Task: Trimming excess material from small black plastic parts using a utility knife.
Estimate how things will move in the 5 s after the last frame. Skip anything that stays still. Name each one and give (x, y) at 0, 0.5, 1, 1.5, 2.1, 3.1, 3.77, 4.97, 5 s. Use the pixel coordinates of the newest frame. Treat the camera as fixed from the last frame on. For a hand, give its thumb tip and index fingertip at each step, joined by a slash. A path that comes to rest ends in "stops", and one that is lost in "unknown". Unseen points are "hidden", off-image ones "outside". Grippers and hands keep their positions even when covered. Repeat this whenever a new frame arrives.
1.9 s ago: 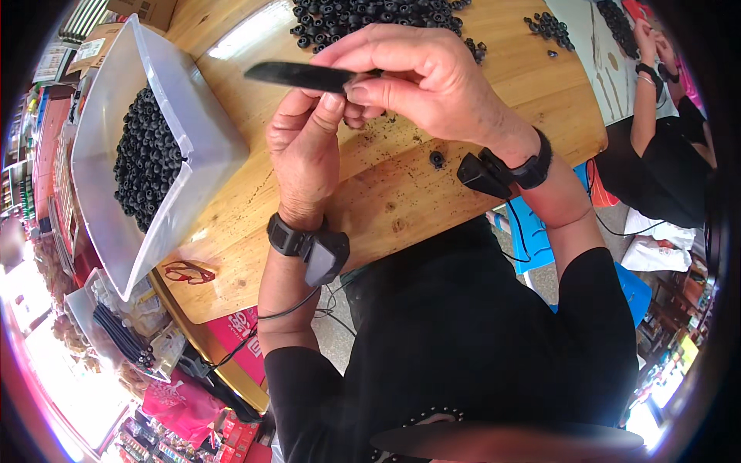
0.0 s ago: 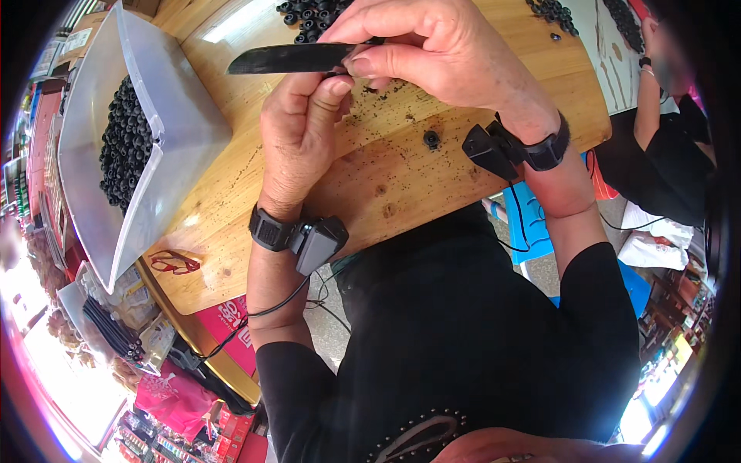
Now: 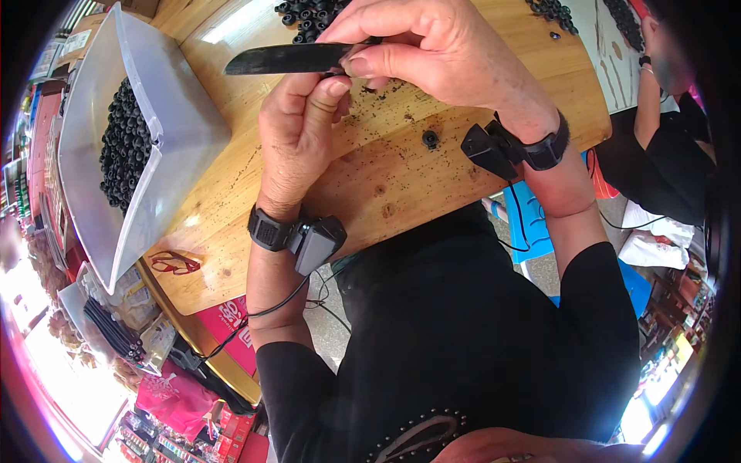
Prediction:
yellow-handled knife: (331, 56) (338, 68) (317, 48) (320, 38) (327, 59) outside (436, 32) (314, 57) (313, 56)
small black plastic part: (337, 71) (343, 79) (319, 58) (326, 61) (333, 73) (307, 81) hidden hidden hidden
small black plastic part: hidden hidden (344, 95) (344, 95) (344, 95) (344, 95) (344, 95) (325, 77) (324, 77)
left hand: (341, 79)/(351, 69) (339, 84)/(355, 73) (317, 67)/(324, 52) (339, 68)/(336, 56) (338, 77)/(337, 63) (332, 87)/(315, 57) (176, 104)/(149, 97) (322, 92)/(316, 63) (323, 92)/(315, 63)
right hand: (356, 57)/(329, 48) (366, 67)/(334, 50) (349, 43)/(331, 33) (346, 49)/(326, 43) (353, 61)/(326, 51) (367, 5)/outside outside (334, 50)/(314, 36) (335, 59)/(314, 49)

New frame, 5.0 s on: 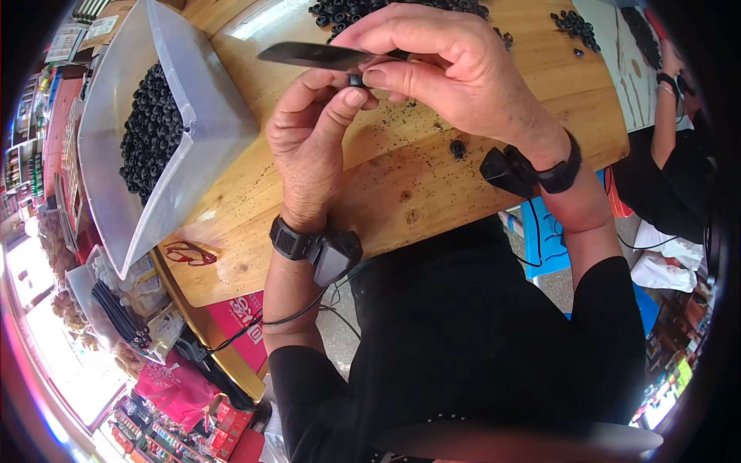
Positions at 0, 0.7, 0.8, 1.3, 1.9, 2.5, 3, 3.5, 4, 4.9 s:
yellow-handled knife: (350, 59) (347, 69) (341, 72) (346, 55) (343, 56) (341, 77) (347, 58) (341, 59) (348, 56) (341, 48)
small black plastic part: (357, 81) (344, 88) (344, 91) (351, 92) (355, 93) (345, 96) (350, 95) (353, 96) (348, 98) (332, 84)
left hand: (355, 96)/(349, 66) (349, 103)/(336, 76) (350, 102)/(335, 77) (357, 104)/(345, 81) (357, 105)/(347, 77) (342, 109)/(330, 80) (356, 112)/(343, 86) (353, 113)/(342, 82) (355, 116)/(339, 77) (328, 96)/(330, 69)
right hand: (370, 64)/(352, 52) (366, 84)/(343, 72) (365, 90)/(342, 84) (368, 73)/(349, 64) (367, 68)/(351, 61) (367, 90)/(336, 71) (370, 77)/(358, 72) (363, 69)/(350, 63) (365, 76)/(343, 65) (362, 64)/(349, 54)

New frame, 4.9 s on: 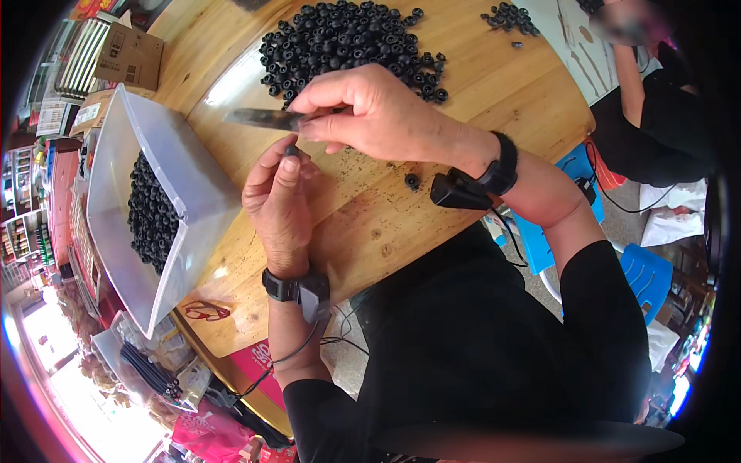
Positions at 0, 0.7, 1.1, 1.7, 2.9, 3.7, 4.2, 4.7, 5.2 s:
yellow-handled knife: (289, 120) (282, 140) (275, 140) (293, 143) (289, 146) (290, 129) (292, 157) (292, 148) (293, 137)
small black plastic part: (291, 152) (289, 153) (286, 154) (294, 164) (301, 165) (303, 156) (304, 159) (310, 161) (312, 160)
left hand: (291, 162)/(288, 137) (286, 167)/(282, 144) (288, 170)/(280, 152) (288, 174)/(291, 151) (289, 177)/(292, 156) (305, 167)/(296, 138) (304, 167)/(306, 148) (314, 171)/(309, 149) (313, 174)/(310, 147)
right hand: (309, 131)/(298, 123) (305, 150)/(290, 138) (300, 152)/(287, 137) (315, 151)/(282, 141) (305, 146)/(281, 141) (314, 143)/(286, 129) (313, 164)/(286, 169) (316, 155)/(294, 150) (311, 147)/(293, 145)

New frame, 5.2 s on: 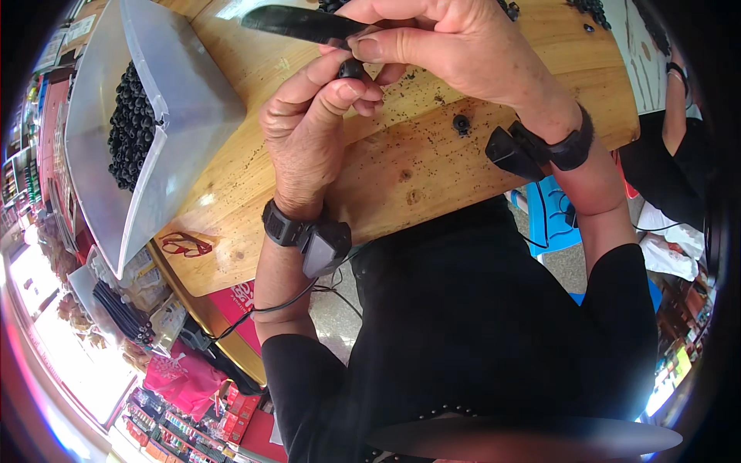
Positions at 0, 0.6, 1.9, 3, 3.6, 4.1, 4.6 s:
yellow-handled knife: (339, 30) (332, 42) (331, 52) (336, 31) outside outside (540, 24)
left hand: (349, 87)/(351, 53) (346, 84)/(345, 60) (347, 82)/(346, 53) (353, 89)/(350, 49) (352, 88)/(342, 52) (110, 129)/(86, 116) (407, 126)/(409, 111)
right hand: (361, 48)/(337, 40) (362, 52)/(337, 42) (360, 61)/(330, 43) (360, 43)/(349, 42) outside outside unknown

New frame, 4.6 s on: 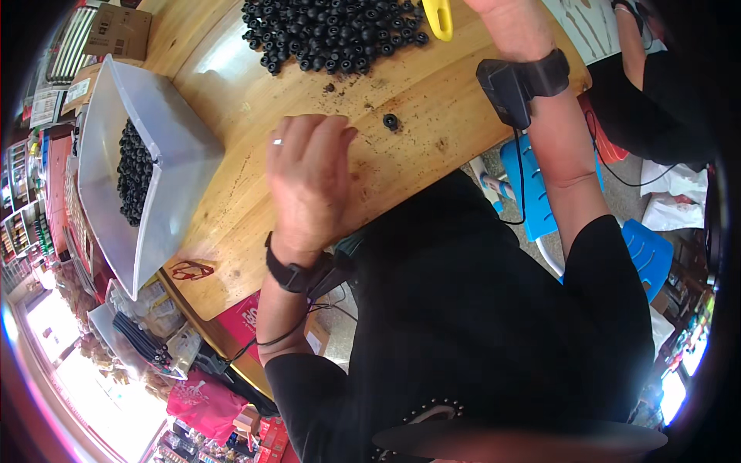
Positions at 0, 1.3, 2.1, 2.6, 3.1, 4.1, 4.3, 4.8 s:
yellow-handled knife: (437, 12) (354, 17) (272, 67) (265, 61) (269, 78) (270, 75) (273, 91) (269, 78)
small black plastic part: (391, 122) (322, 113) (277, 85) (262, 96) (276, 98) (285, 101) stops
left hand: (343, 135)/(338, 121) (325, 127)/(312, 94) (280, 100)/(274, 80) (255, 104)/(260, 78) (277, 108)/(274, 77) (295, 114)/(276, 84) (291, 111)/(274, 84) (289, 113)/(277, 85)
right hand: outside (361, 30)/(331, 17) (286, 82)/(269, 71) (280, 71)/(259, 65) (286, 88)/(267, 80) (288, 84)/(267, 87) (287, 98)/(268, 90) (284, 82)/(265, 82)

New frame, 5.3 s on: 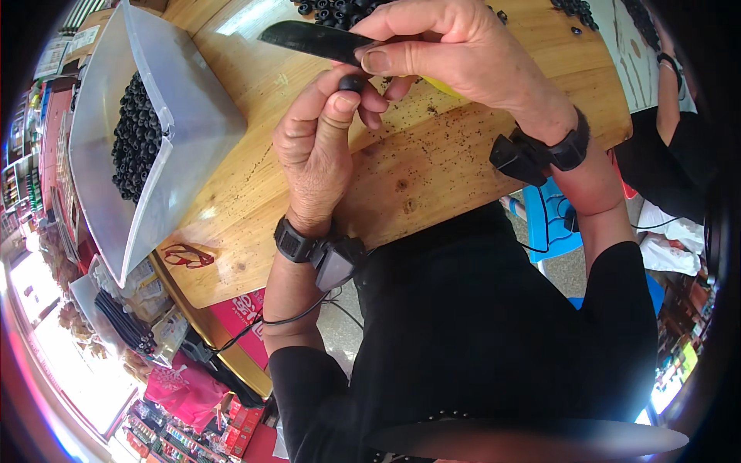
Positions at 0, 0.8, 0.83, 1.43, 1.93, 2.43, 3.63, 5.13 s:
yellow-handled knife: (350, 47) (351, 61) (350, 62) (347, 55) (343, 63) (347, 72) (363, 26) outside
small black plastic part: (351, 83) (349, 87) (348, 87) (349, 92) (353, 94) (348, 96) (340, 89) (318, 90)
left hand: (348, 93)/(361, 68) (345, 96)/(358, 71) (345, 95)/(358, 71) (348, 100)/(361, 79) (347, 102)/(352, 76) (346, 103)/(354, 83) (341, 103)/(349, 59) (325, 103)/(324, 64)
right hand: (372, 61)/(350, 55) (374, 69)/(346, 64) (374, 71)/(345, 65) (372, 70)/(352, 70) (361, 68)/(338, 59) (367, 86)/(343, 77) (378, 32)/(345, 31) outside

